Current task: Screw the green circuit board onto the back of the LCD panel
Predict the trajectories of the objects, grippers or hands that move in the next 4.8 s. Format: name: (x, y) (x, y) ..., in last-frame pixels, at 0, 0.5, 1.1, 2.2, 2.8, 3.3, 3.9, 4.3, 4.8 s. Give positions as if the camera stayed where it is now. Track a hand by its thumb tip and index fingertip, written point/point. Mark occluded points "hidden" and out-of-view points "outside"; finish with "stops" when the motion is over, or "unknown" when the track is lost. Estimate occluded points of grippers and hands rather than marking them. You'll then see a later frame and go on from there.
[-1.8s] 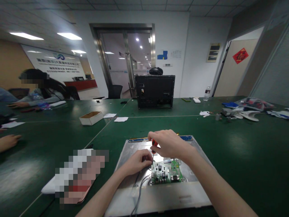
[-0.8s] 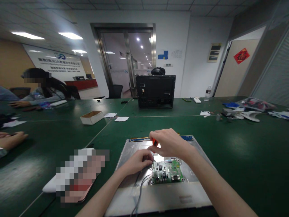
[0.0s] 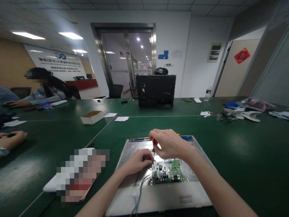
right hand: (156, 147)/(153, 143) (150, 147)/(155, 143) (152, 146)/(153, 143) (154, 148)/(153, 143) (152, 147)/(154, 143) (152, 146)/(152, 142) (157, 147)/(152, 143) (151, 145)/(155, 143) (154, 146)/(151, 140)

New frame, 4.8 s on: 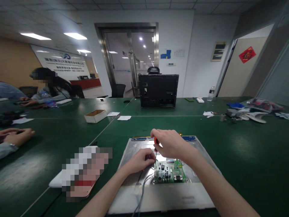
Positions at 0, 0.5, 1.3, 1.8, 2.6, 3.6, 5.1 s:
right hand: (156, 145)/(153, 140) (156, 146)/(155, 141) (151, 145)/(156, 142) (151, 138)/(153, 138) (145, 143)/(154, 144) (151, 145)/(148, 141) (154, 147)/(153, 143)

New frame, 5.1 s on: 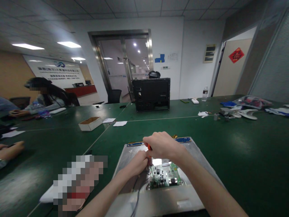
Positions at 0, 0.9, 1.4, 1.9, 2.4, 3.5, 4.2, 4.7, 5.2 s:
left hand: (146, 163)/(151, 166) (147, 166)/(151, 168) (146, 167)/(150, 168) (147, 166)/(149, 169) (148, 169)/(149, 168) stops
right hand: (148, 152)/(148, 148) (143, 150)/(146, 147) (142, 152)/(146, 145) (142, 155)/(145, 148) (143, 152)/(147, 147) (145, 149)/(148, 145) (148, 150)/(145, 145) stops

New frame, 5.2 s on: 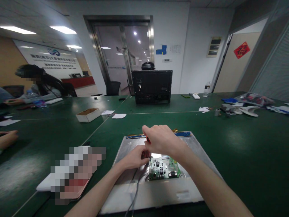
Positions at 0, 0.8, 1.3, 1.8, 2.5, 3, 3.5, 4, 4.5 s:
right hand: (148, 142)/(146, 136) (140, 144)/(144, 140) (139, 144)/(145, 140) (141, 140)/(146, 138) (147, 141)/(144, 136) stops

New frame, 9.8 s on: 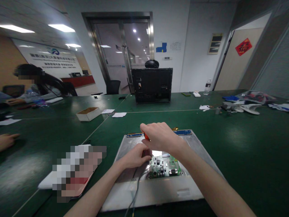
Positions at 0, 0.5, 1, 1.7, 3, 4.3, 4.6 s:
orange-handled screwdriver: (148, 139) (148, 139) (149, 138) (149, 137) (157, 129) (158, 134) (156, 136)
left hand: (150, 158)/(150, 158) (149, 159)/(150, 159) (150, 158)/(150, 159) (150, 159)/(149, 160) (145, 148)/(148, 150) (148, 177)/(151, 182) (149, 177)/(153, 181)
right hand: (145, 139)/(144, 134) (145, 136)/(145, 132) (147, 139)/(147, 134) (146, 136)/(147, 132) (154, 128)/(156, 124) (153, 136)/(154, 129) (151, 139)/(152, 133)

